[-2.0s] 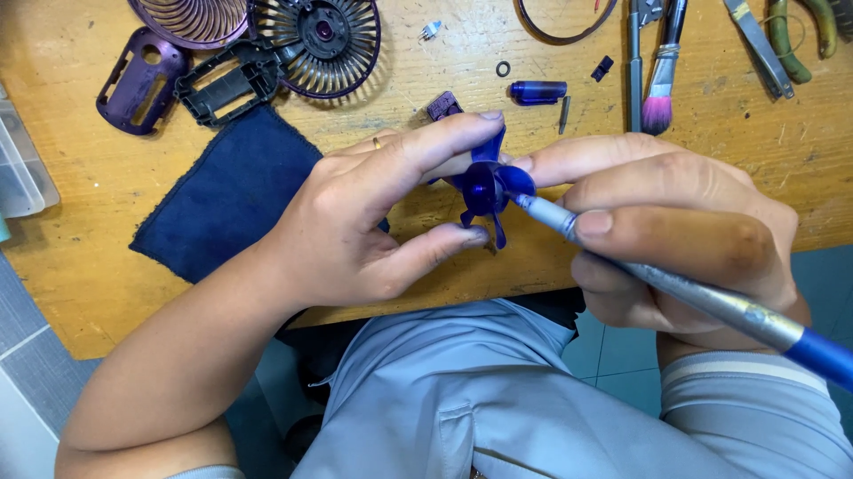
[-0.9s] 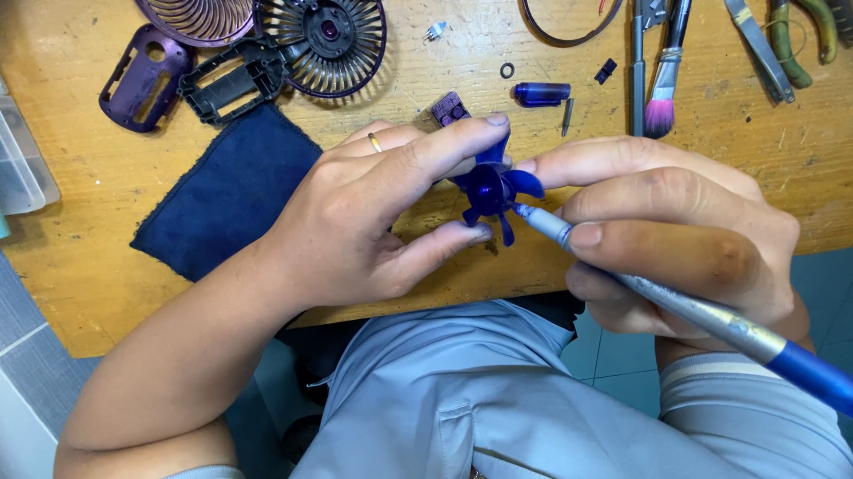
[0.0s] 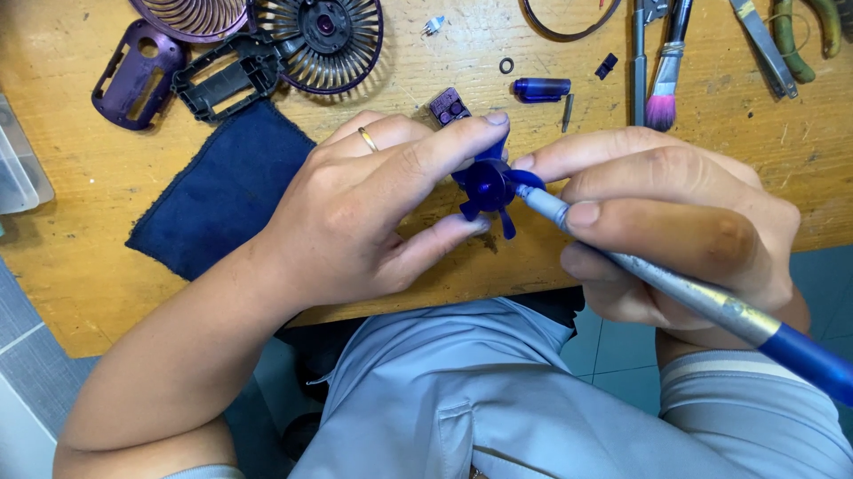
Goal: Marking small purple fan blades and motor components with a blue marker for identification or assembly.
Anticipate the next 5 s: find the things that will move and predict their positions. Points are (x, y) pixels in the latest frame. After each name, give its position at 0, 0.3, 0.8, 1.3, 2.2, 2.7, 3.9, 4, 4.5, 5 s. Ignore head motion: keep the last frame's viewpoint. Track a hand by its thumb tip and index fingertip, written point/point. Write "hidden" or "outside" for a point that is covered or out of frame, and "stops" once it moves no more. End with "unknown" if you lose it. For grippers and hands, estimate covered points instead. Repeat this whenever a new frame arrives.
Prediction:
small purple-blue fan propeller: (488, 185) (489, 185) (489, 186) (488, 186) (487, 187) (492, 207) (481, 222) (479, 224) (477, 199) (480, 192)
blue and silver marker: (693, 293) (691, 292) (687, 287) (686, 290) (769, 218) (627, 143) (613, 221) (611, 226) (755, 229) (690, 274)
left hand: (486, 216)/(488, 124) (488, 210)/(488, 127) (489, 207)/(493, 131) (484, 204)/(492, 128) (482, 243)/(488, 105) (470, 258)/(479, 77) (458, 292)/(524, 188) (451, 274)/(516, 182) (459, 262)/(507, 116) (471, 264)/(511, 124)
right hand: (560, 257)/(586, 219) (555, 259)/(580, 215) (566, 256)/(582, 222) (570, 262)/(581, 221) (723, 220)/(718, 193) (550, 156)/(585, 101) (531, 218)/(557, 216) (536, 226)/(549, 218) (668, 218)/(678, 172) (592, 259)/(593, 223)

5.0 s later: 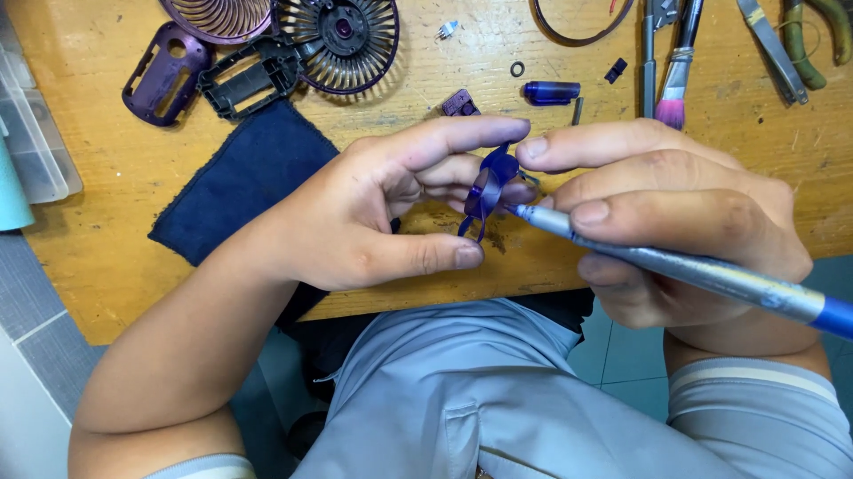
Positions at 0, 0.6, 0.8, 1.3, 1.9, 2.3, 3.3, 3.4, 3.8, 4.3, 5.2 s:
blue and silver marker: (686, 269) (673, 297) (671, 294) (667, 293) (669, 303) (672, 298) (668, 317) (668, 314) (667, 315) (661, 311) (662, 300)
left hand: (477, 260)/(518, 126) (479, 260)/(515, 131) (477, 260)/(513, 132) (476, 262)/(513, 130) (477, 263)/(511, 131) (476, 265)/(509, 134) (483, 231)/(496, 125) (488, 231)/(497, 125) (486, 225)/(498, 124) (490, 224)/(501, 130) (487, 220)/(502, 130)
right hand: (592, 254)/(594, 220) (561, 271)/(549, 228) (562, 268)/(552, 227) (558, 280)/(554, 240) (550, 285)/(550, 239) (548, 270)/(554, 232) (534, 253)/(546, 226) (528, 266)/(544, 226) (554, 261)/(539, 228) (534, 258)/(542, 216) (545, 255)/(557, 225)

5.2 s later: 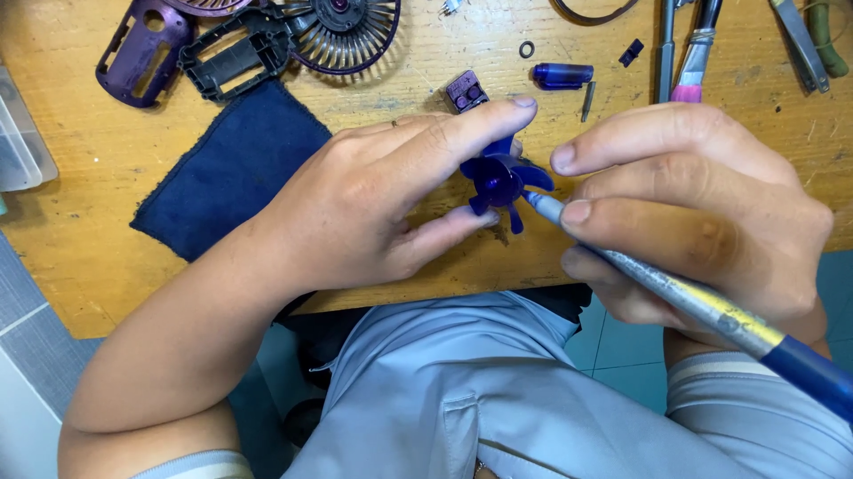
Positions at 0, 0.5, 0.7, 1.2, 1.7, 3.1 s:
blue and silver marker: (693, 303) (688, 311) (692, 308) (695, 299) (704, 298) (756, 300)
left hand: (496, 211)/(517, 114) (493, 212)/(512, 109) (495, 209)/(511, 110) (491, 210)/(506, 105) (494, 223)/(509, 99) (492, 227)/(524, 93)
right hand: (563, 252)/(576, 219) (555, 256)/(557, 218) (562, 252)/(562, 212) (552, 231)/(565, 197) (558, 240)/(582, 210) (610, 268)/(597, 214)

